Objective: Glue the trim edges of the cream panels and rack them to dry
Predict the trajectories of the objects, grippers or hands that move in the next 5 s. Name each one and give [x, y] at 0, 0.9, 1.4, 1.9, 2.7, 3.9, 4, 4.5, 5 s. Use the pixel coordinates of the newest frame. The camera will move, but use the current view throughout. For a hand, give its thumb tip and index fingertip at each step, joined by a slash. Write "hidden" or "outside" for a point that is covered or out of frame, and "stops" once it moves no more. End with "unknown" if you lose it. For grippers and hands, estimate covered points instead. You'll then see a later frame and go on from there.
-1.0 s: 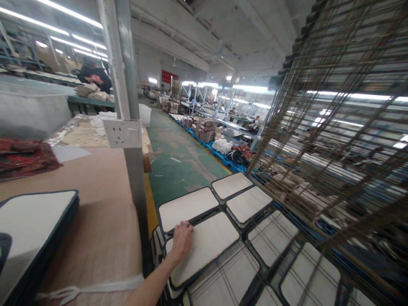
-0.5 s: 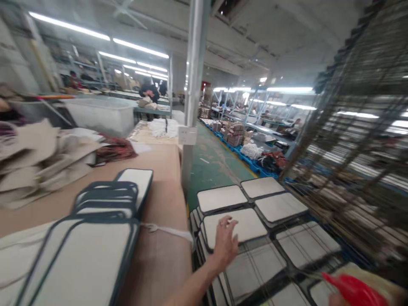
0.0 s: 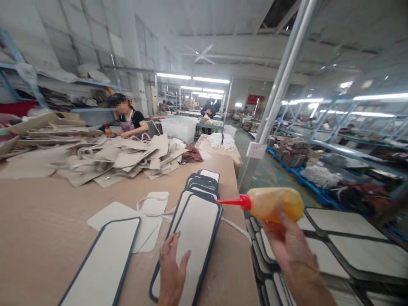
glue squeeze bottle with red nozzle: [271, 205] hidden hidden [312, 272] outside outside outside outside outside
cream panel with dark trim: [191, 247] [195, 239] [196, 238] [182, 250] [208, 295] [200, 271] [199, 270] [197, 269] [199, 263]
left hand: [185, 250]/[181, 235] [175, 239]/[174, 228] [180, 233]/[178, 224] [188, 224]/[195, 219] [250, 286]/outside [233, 250]/[248, 258] [233, 249]/[248, 258] [231, 245]/[243, 251] [231, 239]/[243, 247]

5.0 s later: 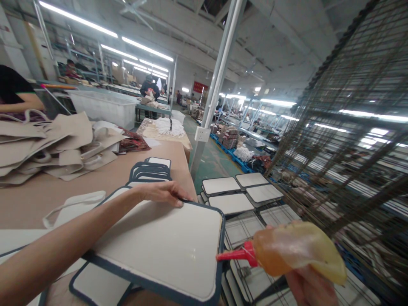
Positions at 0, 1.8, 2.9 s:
glue squeeze bottle with red nozzle: [295, 250] hidden [261, 229]
cream panel with dark trim: [156, 241] [169, 233] [166, 235]
left hand: [184, 208]/[194, 211] [184, 197]/[185, 199] [180, 193]/[179, 193]

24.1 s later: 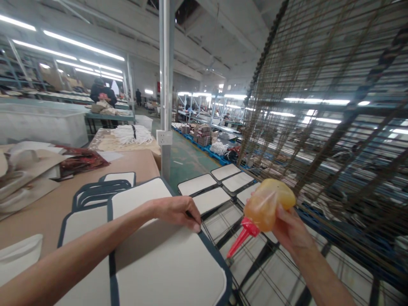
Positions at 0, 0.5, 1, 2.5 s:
glue squeeze bottle with red nozzle: [268, 205] [264, 210] [266, 218] [276, 233]
cream panel with dark trim: [166, 259] [163, 267] [154, 280] [139, 272]
left hand: [204, 233]/[196, 238] [200, 236]/[193, 239] [195, 243]/[188, 248] [175, 218]/[161, 223]
right hand: [277, 204]/[267, 186] [273, 212]/[262, 190] [274, 219]/[259, 193] [279, 237]/[281, 209]

